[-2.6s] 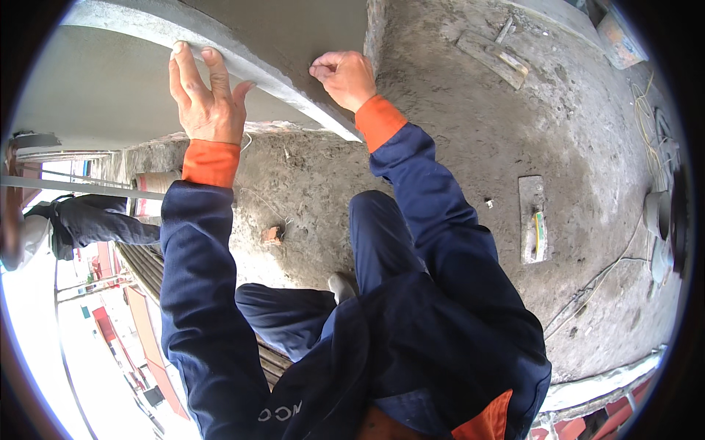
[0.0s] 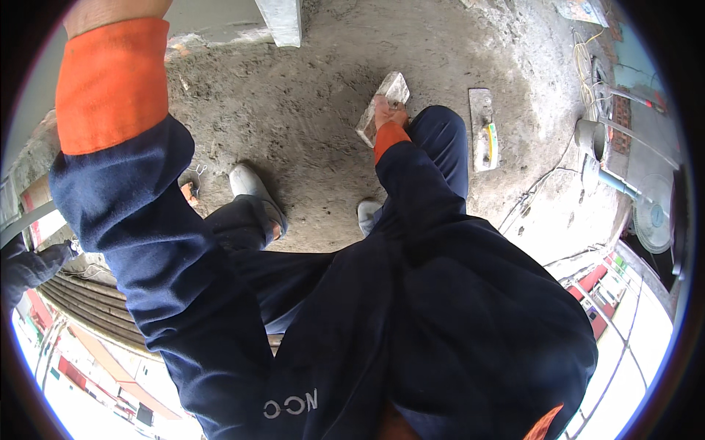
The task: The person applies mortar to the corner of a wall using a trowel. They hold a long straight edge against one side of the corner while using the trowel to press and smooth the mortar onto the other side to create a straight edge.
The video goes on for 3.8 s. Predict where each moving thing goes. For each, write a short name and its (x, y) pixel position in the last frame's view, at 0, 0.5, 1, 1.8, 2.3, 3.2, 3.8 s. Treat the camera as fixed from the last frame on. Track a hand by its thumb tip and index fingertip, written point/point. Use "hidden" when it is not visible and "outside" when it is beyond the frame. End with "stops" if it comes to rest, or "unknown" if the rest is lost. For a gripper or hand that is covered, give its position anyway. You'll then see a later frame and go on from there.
white rectangular plastering float: (382, 108) (310, 124) (305, 124) outside outside outside outside
right hand: (380, 97)/(391, 97) (303, 134)/(319, 114) (323, 110)/(305, 119) (295, 15)/outside (315, 22)/outside outside outside

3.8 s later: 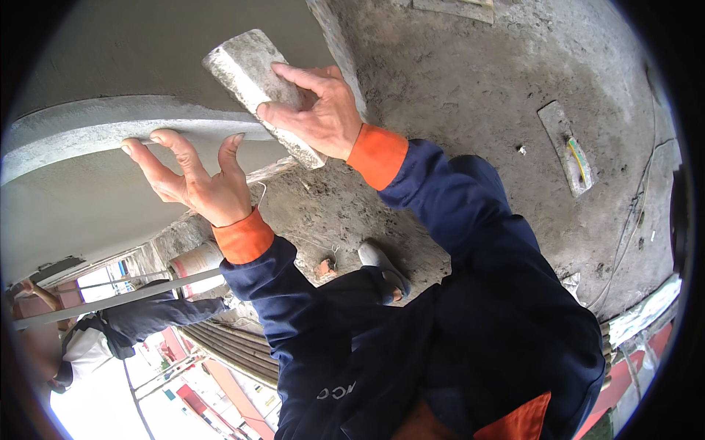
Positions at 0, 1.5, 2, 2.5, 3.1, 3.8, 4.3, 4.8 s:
long aluminium straight edge: (154, 125) (152, 122) (144, 117) (141, 116) (148, 118) (186, 122) (167, 124) (158, 215)
white rectangular plastering float: (262, 92) (267, 58) (244, 63) (282, 82) (293, 156) (411, 182) (413, 180) (423, 180)
left hand: (237, 138)/(163, 124) (240, 133)/(163, 120) (243, 130)/(168, 116) (241, 129)/(167, 116) (243, 126)/(170, 110) (241, 107)/(164, 121) (223, 114)/(150, 133) (189, 213)/(141, 221)
right hand: (275, 124)/(287, 78) (274, 77)/(285, 26) (268, 95)/(268, 40) (292, 102)/(295, 57) (310, 180)/(307, 125) (409, 177)/(411, 159) (412, 174)/(415, 157) (412, 177)/(429, 155)

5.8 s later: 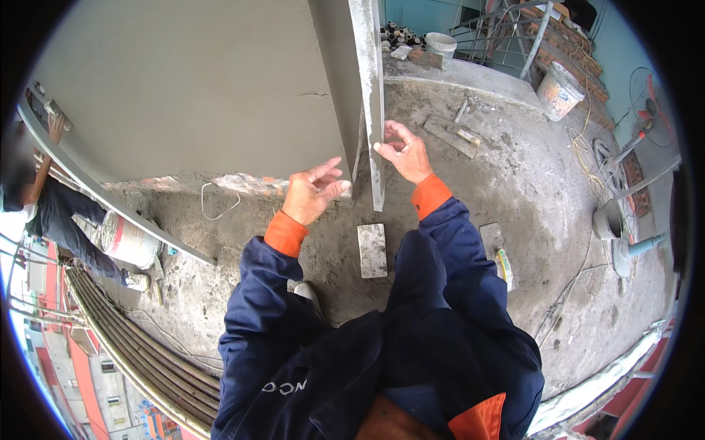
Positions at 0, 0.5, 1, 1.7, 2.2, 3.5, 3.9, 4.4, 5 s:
long aluminium straight edge: (370, 82) (343, 44) (334, 48) (338, 75) (348, 117) (338, 82) (339, 55) (348, 138) (350, 149)
left hand: (348, 187)/(340, 160) (326, 189)/(316, 170) (323, 188)/(313, 170) (329, 148)/(327, 123) (322, 59)/(340, 40) (341, 64)/(337, 63) (346, 102)/(343, 94) (346, 96)/(341, 90) (365, 232)/(353, 228)
right hand: (379, 146)/(385, 124) (360, 139)/(367, 117) (353, 133)/(360, 112) (349, 130)/(357, 108) (346, 129)/(356, 106) (345, 131)/(353, 109) (349, 131)/(357, 108) (369, 140)/(369, 120) (355, 127)/(354, 102)

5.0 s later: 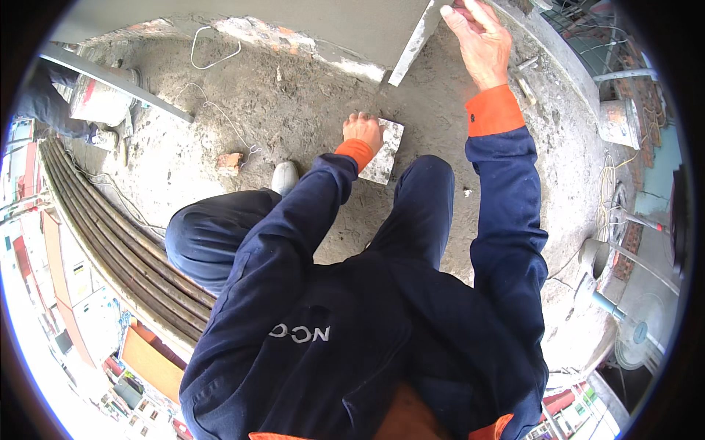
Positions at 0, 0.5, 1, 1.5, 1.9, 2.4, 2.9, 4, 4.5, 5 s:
long aluminium straight edge: (424, 31) outside outside (414, 48) (473, 8) (472, 6) (481, 14) (503, 4) outside outside
white rectangular plastering float: (380, 151) (382, 143) (336, 142) (299, 67) (265, 119) (247, 112) (258, 61) (238, 30) (237, 31) (248, 33)
left hand: (384, 128)/(372, 117) (394, 159)/(381, 136) (348, 147)/(325, 128) (288, 54)/(290, 58) (268, 113)/(269, 110) (240, 107)/(248, 115) (250, 63)/(252, 69) (234, 35)/(240, 31) (241, 35)/(243, 31) (249, 40)/(251, 33)
right hand: (446, 10)/outside (461, 15)/outside (448, 10)/outside (444, 12)/outside (474, 21)/(486, 5) (473, 24)/(480, 6) (474, 25)/(481, 5) (479, 25)/(489, 12) (475, 30)/(487, 11) (471, 28)/(482, 7)

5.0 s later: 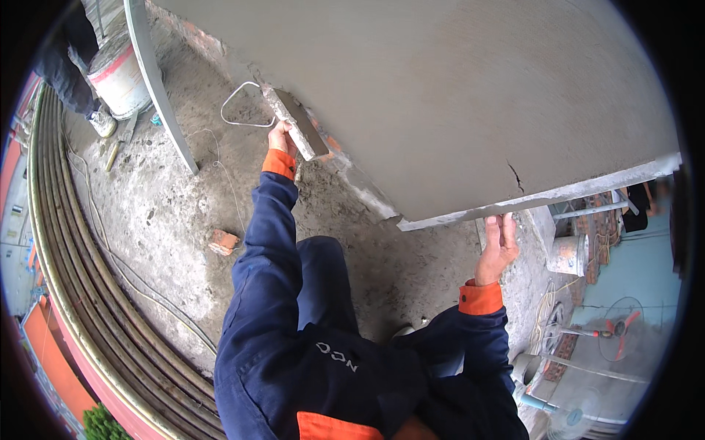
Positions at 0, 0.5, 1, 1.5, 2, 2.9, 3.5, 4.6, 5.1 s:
long aluminium straight edge: (534, 200) (542, 180) (511, 141) (506, 141) (514, 131) (530, 179) (524, 172) (523, 170) (523, 148)
white rectangular plastering float: (296, 123) (322, 158) (462, 230) (506, 220) (493, 246) (318, 144) (348, 174) (373, 213) (471, 207)
left hand: (288, 126)/(292, 118) (308, 163)/(323, 140) (457, 245)/(461, 205) (510, 230)/(503, 198) (489, 258)/(489, 224) (311, 142)/(313, 141) (341, 175)/(344, 167) (361, 217)/(371, 205) (457, 226)/(459, 182)
right hand: (490, 221)/(505, 204) (489, 217)/(498, 202) (477, 207)/(492, 192) (477, 220)/(492, 193) (479, 204)/(489, 188) (482, 216)/(503, 194) (477, 214)/(502, 190) stops

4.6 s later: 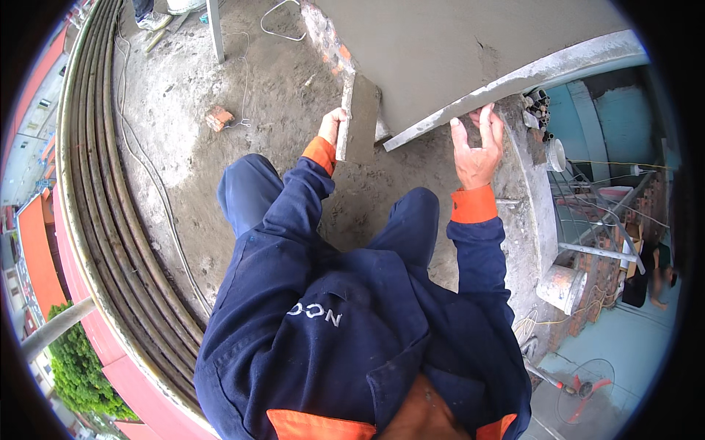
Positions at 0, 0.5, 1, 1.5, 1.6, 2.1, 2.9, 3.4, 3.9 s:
long aluminium straight edge: (512, 85) (515, 65) (517, 56) (523, 51) (522, 52) (536, 48) (522, 59) (523, 59) (543, 38)
white rectangular plastering float: (358, 118) (442, 91) (457, 81) (448, 61) (462, 51) (467, 69) (482, 11) (494, 15) (482, 48)
left hand: (344, 114)/(360, 111) (424, 107)/(427, 57) (449, 106)/(449, 65) (451, 82)/(437, 37) (459, 77)/(448, 35) (455, 93)/(452, 54) (468, 50)/(466, 6) (475, 51)/(471, 2) (468, 77)/(467, 33)
right hand: (455, 120)/(485, 98) (456, 121)/(481, 98) (480, 124)/(479, 98) (479, 123)/(478, 97) stops

